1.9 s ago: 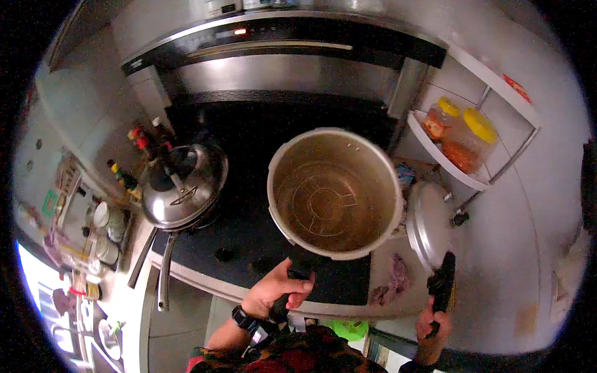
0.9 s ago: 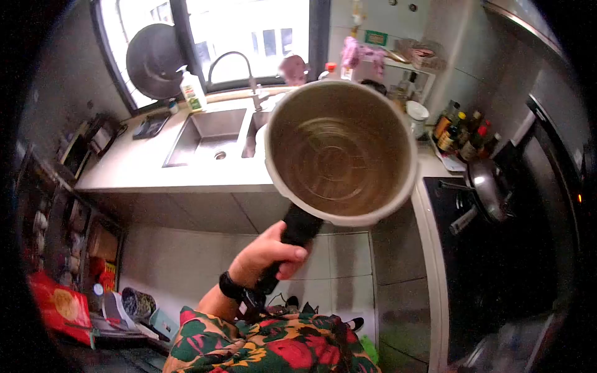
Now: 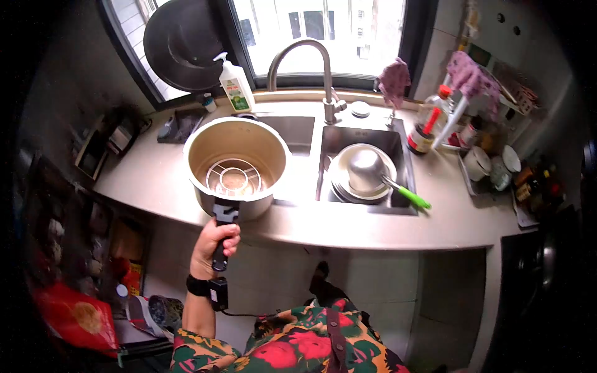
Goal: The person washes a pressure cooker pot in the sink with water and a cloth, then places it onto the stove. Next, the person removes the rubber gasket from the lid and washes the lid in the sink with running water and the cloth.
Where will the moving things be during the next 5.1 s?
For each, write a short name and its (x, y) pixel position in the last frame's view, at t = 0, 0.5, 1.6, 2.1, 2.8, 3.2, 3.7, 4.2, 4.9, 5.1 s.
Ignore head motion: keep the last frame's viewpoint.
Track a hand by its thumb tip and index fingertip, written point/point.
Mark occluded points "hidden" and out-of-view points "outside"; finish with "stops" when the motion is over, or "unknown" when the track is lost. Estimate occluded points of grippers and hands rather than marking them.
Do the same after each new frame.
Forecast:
pressure cooker pot with black handle: (236, 164) (255, 146) (270, 166) (271, 164) (270, 156) stops
round wire steaming rack: (234, 178) (254, 155) (272, 159) (272, 159) (272, 159) (272, 159) (272, 159) (272, 159) (269, 168) (275, 171)
left hand: (235, 226)/(232, 225) (237, 178)/(239, 174) (228, 185)/(229, 169) (231, 181)/(230, 168) (282, 134)/(284, 134) (278, 182)/(276, 187) (263, 190)/(250, 186) (282, 157)/(284, 156) (287, 184)/(284, 179) (283, 187)/(283, 187)
right hand: (474, 356)/(475, 355) (439, 194)/(439, 192) (348, 104)/(350, 113) (304, 123)/(302, 127) (285, 142)/(283, 143) (282, 171)/(283, 169) (279, 184)/(285, 182) (278, 184)/(285, 183) (323, 162)/(323, 160) (361, 143)/(361, 140)

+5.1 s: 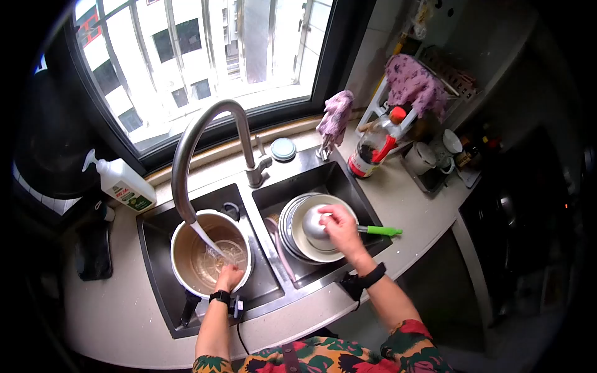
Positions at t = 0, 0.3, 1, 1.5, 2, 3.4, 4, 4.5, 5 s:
round wire steaming rack: (222, 260) (220, 258) (172, 280) (132, 292) (113, 300) stops
purple patterned cloth: (336, 117) (336, 117) (344, 115) (286, 296) (171, 340) (148, 325) (138, 284) (137, 296) (138, 296)
left hand: (241, 272)/(238, 269) (236, 263)/(223, 263) (190, 297)/(178, 295) (151, 298)/(138, 298) (146, 327)/(124, 308) (168, 340)/(152, 326) (151, 298)/(137, 286) (161, 311)/(147, 303) (209, 326)/(194, 317)
right hand: (324, 216)/(321, 211) (356, 153)/(358, 141) (362, 114)/(358, 107) (301, 271)/(291, 263) (158, 336)/(167, 334) (167, 338)/(154, 331) (233, 329)/(226, 315) (420, 146)/(418, 136) (437, 89)/(437, 87)

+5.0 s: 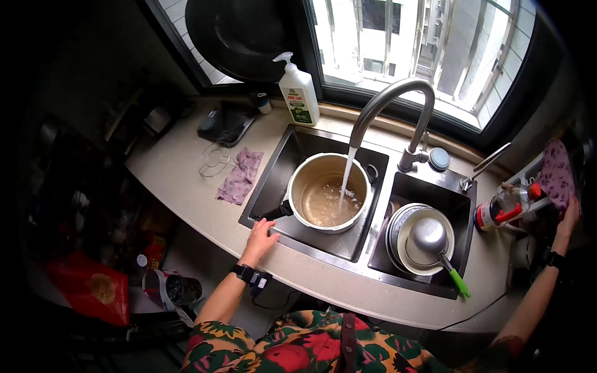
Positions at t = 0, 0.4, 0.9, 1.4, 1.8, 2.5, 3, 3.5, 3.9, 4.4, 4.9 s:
pink-purple patterned cloth: (557, 174) (468, 195) (316, 191) (317, 186) (328, 192) (341, 182) (357, 203) (319, 183) (312, 201) (336, 188) (328, 196)
left hand: (278, 235)/(273, 221) (311, 221)/(311, 210) (301, 212)/(302, 199) (330, 204)/(332, 192) (318, 205)/(317, 198) (331, 166)/(333, 169) (359, 208)/(359, 217) (314, 179)/(325, 170) (319, 231)/(315, 231) (332, 173)/(336, 179) (321, 178)/(333, 185)
right hand: (571, 196)/(572, 196) (487, 185)/(478, 178) (336, 189)/(340, 184) (413, 163)/(418, 160) (420, 130)/(416, 133) (354, 199)/(365, 186) (362, 205)/(373, 187) (362, 207)/(372, 186) (362, 208)/(373, 188) (342, 198)/(347, 186) (327, 183)/(339, 181)

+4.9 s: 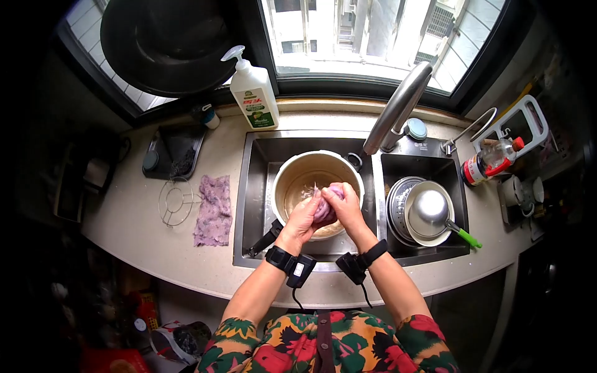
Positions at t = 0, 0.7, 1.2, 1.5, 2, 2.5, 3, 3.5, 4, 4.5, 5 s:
pressure cooker pot with black handle: (317, 192) (317, 192) (317, 192) (317, 192) (317, 192) (324, 192) (336, 199) (333, 192) (343, 191) (343, 215) (354, 255)
pink-purple patterned cloth: (326, 204) (320, 203) (315, 201) (335, 214) (394, 260) (430, 268) (435, 272) stops
left hand: (319, 191)/(330, 192) (333, 220)/(329, 214) (325, 219)/(323, 216) (335, 218)/(339, 209) (301, 231)/(292, 215) (297, 215)/(296, 208) (314, 190)/(313, 163) (342, 198)/(347, 174) (354, 205)/(360, 186) (317, 231)/(306, 191) (296, 286)/(286, 260)
right hand: (323, 192)/(332, 184) (310, 193)/(305, 187) (308, 203)/(309, 188) (351, 218)/(350, 205) (411, 261)/(411, 254) (439, 285)/(452, 271) (315, 240)/(319, 222) (300, 240)/(293, 234) (301, 248)/(294, 243) (311, 267)/(301, 259) (347, 311)/(343, 312)

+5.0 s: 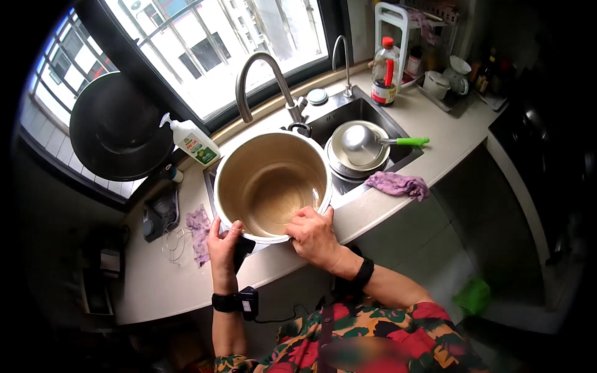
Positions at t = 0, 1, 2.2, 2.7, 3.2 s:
left hand: (240, 223)/(231, 212) (252, 204)/(241, 201) unknown
right hand: (296, 233)/(292, 235) (296, 99)/(299, 100) unknown

